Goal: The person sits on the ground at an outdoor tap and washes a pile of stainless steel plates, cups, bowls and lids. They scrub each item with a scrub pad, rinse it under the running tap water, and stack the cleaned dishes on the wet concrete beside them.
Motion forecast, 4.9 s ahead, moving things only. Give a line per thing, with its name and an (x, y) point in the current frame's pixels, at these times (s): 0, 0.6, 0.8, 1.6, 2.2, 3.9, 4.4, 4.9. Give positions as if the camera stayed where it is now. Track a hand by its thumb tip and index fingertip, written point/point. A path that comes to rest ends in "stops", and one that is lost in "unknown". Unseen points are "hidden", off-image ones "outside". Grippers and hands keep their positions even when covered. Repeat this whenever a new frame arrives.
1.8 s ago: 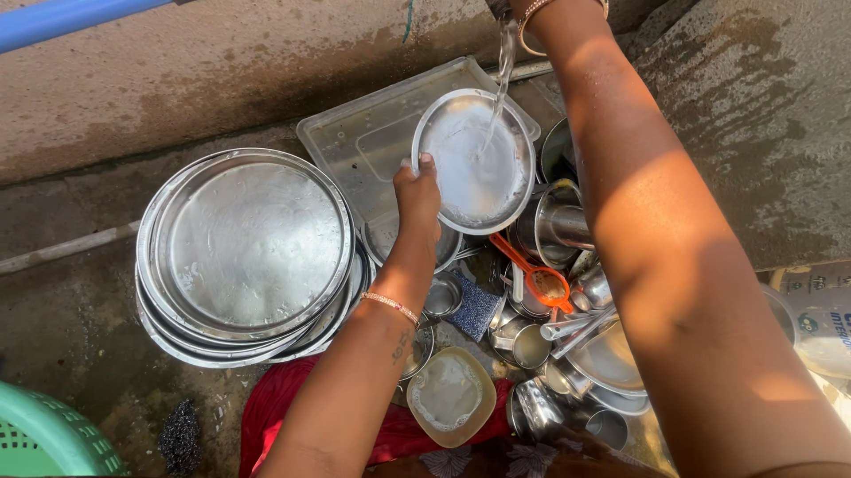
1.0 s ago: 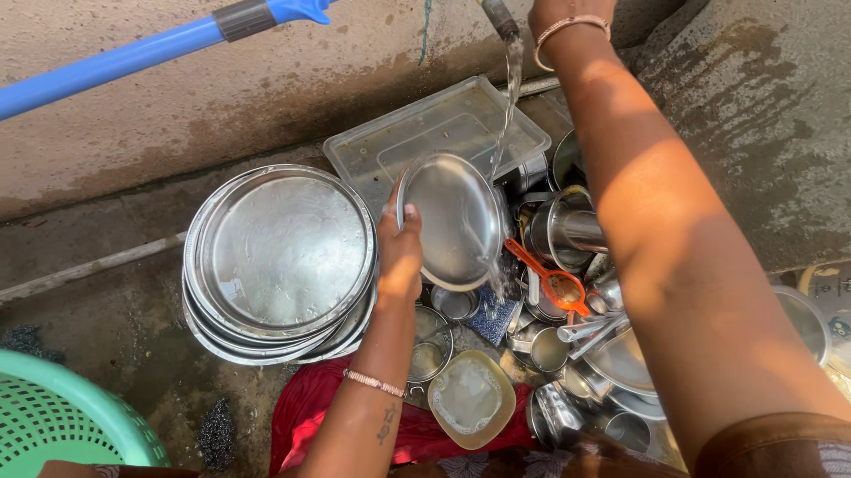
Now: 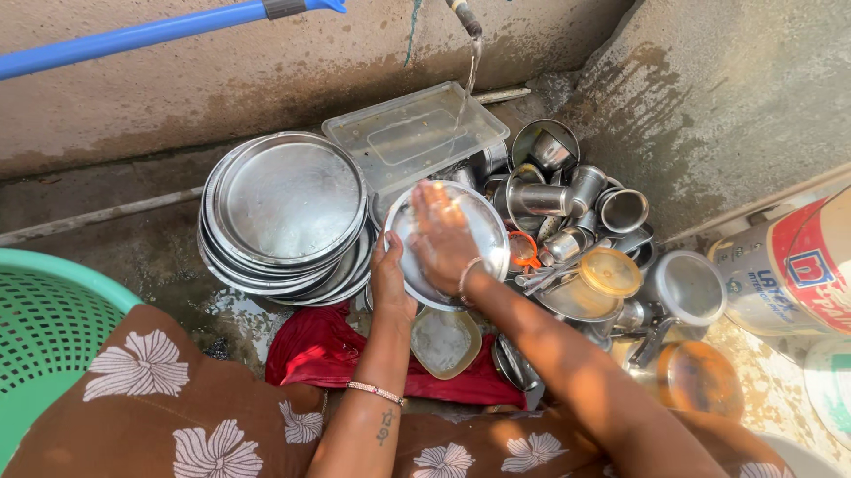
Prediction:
small round steel plate: (447, 244) (432, 242) (456, 251) (484, 270) (487, 287) (408, 207) stops
dark scrub pad: (428, 219) (453, 253) (433, 239) hidden hidden (428, 259) (418, 256) (433, 271)
left hand: (382, 233)/(383, 219) (390, 234)/(401, 225) (398, 233)/(405, 222) (439, 228)/(469, 227) (464, 237)/(466, 249) unknown
right hand: (422, 258)/(421, 212) (441, 282)/(437, 236) (436, 279)/(429, 237) (467, 198)/(459, 183) (479, 218)/(483, 218) (422, 277)/(423, 249) (414, 259)/(414, 242) (435, 252)/(440, 255)

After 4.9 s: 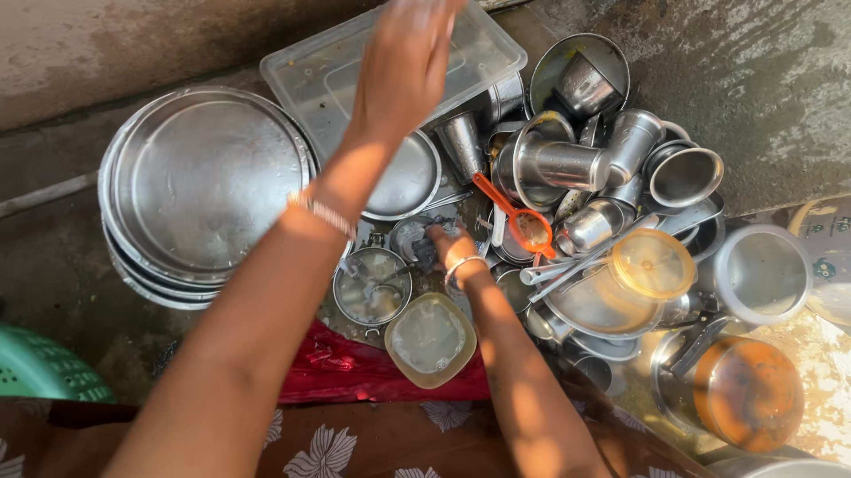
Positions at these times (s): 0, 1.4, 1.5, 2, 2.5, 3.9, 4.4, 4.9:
dark scrub pad: (428, 246) (405, 248) (413, 245) (406, 243) (428, 188) (408, 257) (432, 257) (436, 203)
small steel bowl: (414, 239) (414, 239) (414, 239) (414, 239) (414, 239) (414, 239) (414, 239) (419, 181)
small steel spoon: hidden (308, 447) (309, 455) (316, 366) (369, 214) (334, 210) stops
slim steel spoon: hidden hidden hidden hidden (344, 261) (373, 282) (365, 186) (365, 186)
left hand: (439, 75)/(445, 57) (384, 266)/(392, 276) (385, 262)/(390, 275) (390, 272)/(389, 267) (380, 285)/(386, 275) (386, 255)/(395, 274) (364, 188)/(374, 191) (382, 281)/(386, 277)
right hand: (430, 225)/(438, 224) (392, 232)/(411, 232) (394, 227)/(415, 227) (387, 231)/(398, 216) (439, 173)/(435, 185) (400, 245)/(415, 238) (426, 263)/(431, 238) (433, 223)/(443, 203)

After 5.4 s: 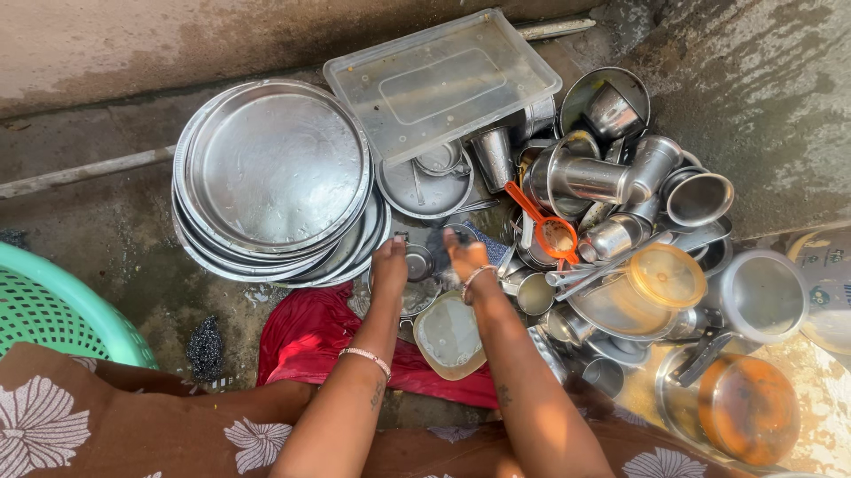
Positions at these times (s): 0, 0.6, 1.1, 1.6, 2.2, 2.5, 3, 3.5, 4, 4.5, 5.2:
dark scrub pad: (457, 239) (424, 246) (455, 236) (432, 343) (464, 294) (456, 322) (489, 289) (448, 263) (378, 218) (414, 226) (451, 235)
round steel container with clips: (410, 283) (410, 283) (410, 283) (404, 280) (444, 236) (412, 227) (412, 234) (400, 198) (414, 197) (451, 247) (465, 231)
tiny steel cup: (415, 263) (417, 237) (410, 204) (403, 171) stops
left hand: (400, 229)/(407, 240) (403, 202)/(433, 214) (379, 304)/(378, 302) (388, 305)/(393, 305) (424, 194)/(425, 205) (360, 206)/(372, 204) (358, 213)/(373, 211) (377, 191)/(412, 189) (350, 197)/(385, 179) (369, 201)/(419, 205) (428, 217)/(422, 184)
right hand: (432, 229)/(439, 249) (427, 256)/(416, 226) (443, 253)/(455, 240) (450, 351)/(447, 339) (459, 322)/(454, 303) (455, 327)/(446, 316) (484, 272)/(462, 277) (419, 204)/(416, 175) (383, 224)/(374, 177) (510, 165)/(486, 188) (489, 199)/(470, 206)

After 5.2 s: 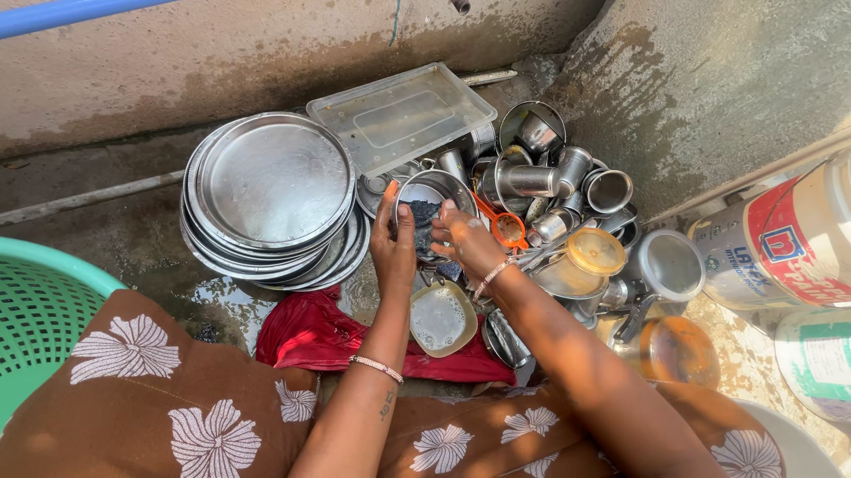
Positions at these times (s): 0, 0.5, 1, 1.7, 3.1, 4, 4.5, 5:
dark scrub pad: (424, 226) (435, 242) (425, 282) (411, 274) (453, 259) (437, 280) hidden hidden
round steel container with clips: (436, 215) (431, 248) (440, 247) (415, 252) (405, 183) stops
tall steel tumbler: (531, 181) (531, 181) (531, 181) (531, 181) (398, 248) (379, 266) (429, 244) (419, 228)
left hand: (407, 207)/(398, 186) (413, 218)/(413, 207) (411, 223)/(413, 209) (387, 230)/(385, 228) (365, 210)/(388, 215) (345, 240)/(368, 239) (422, 226)/(436, 232) (425, 210)/(414, 212)
right hand: (452, 192)/(436, 203) (451, 286)/(439, 263) (443, 288)/(434, 263) (427, 284)/(431, 268) (460, 273)/(452, 255) (419, 286)/(425, 274) (426, 215)/(416, 216) (376, 232)/(376, 213)

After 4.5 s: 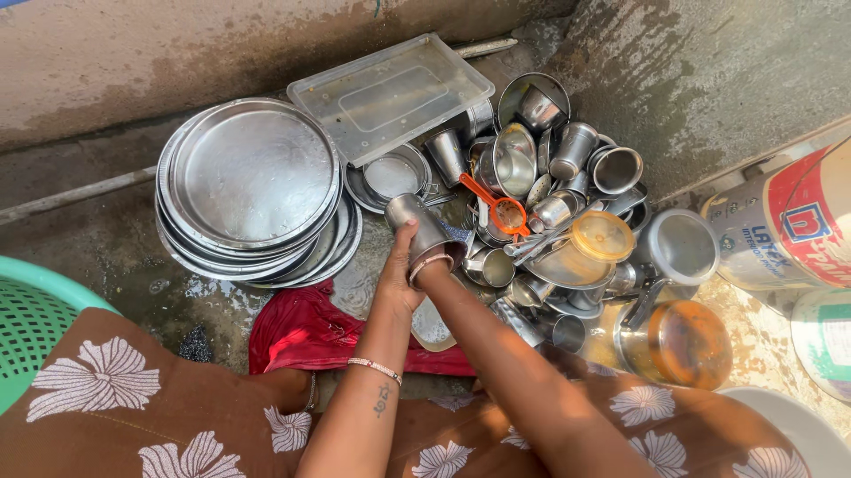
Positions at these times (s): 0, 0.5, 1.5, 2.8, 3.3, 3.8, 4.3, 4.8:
tall steel tumbler: (424, 235) (412, 219) (415, 235) (414, 263) (378, 252) (385, 257) hidden hidden
shallow steel plate: (573, 259) (573, 259) (573, 259) (573, 259) (564, 252) (344, 174) (292, 183) (421, 223)
left hand: (414, 217)/(431, 222) (417, 201)/(407, 201) (394, 208)/(403, 210) (416, 240)/(417, 253) (376, 264)/(358, 252) (373, 246)/(377, 246) (353, 231)/(349, 225) (371, 209)/(372, 189)
right hand: (420, 203)/(410, 204) (366, 224)/(366, 204) (401, 224)/(395, 221) (500, 223)/(515, 218) (570, 270)/(562, 267) (399, 219)/(386, 209) (351, 246)/(345, 237) (461, 279)/(459, 266)

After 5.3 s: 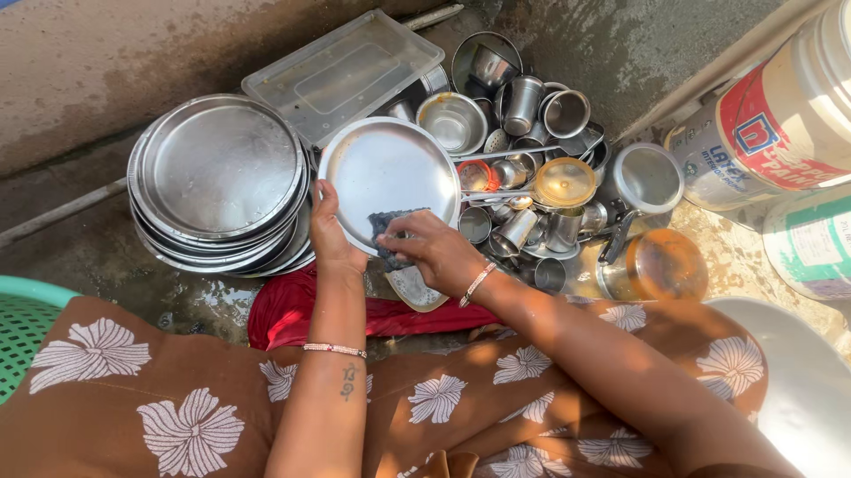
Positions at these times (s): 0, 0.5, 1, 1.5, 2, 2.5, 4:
dark scrub pad: (390, 234) (377, 194) (385, 240) (417, 218) (442, 173) (461, 138) (462, 204)
shallow steel plate: (390, 185) (408, 191) (390, 198) (403, 188) (433, 230) (428, 197) (389, 226)
left hand: (328, 177)/(346, 160) (349, 172)/(357, 151) (325, 187)/(326, 168) (377, 173)/(414, 161) (399, 184)/(407, 196) (401, 186)/(406, 202) (415, 247)/(417, 244)
right hand: (407, 232)/(385, 216) (401, 214)/(378, 193) (408, 239)/(398, 216) (422, 171)/(406, 127) (427, 157)/(429, 161) (440, 142)/(447, 130) (438, 192)/(450, 194)

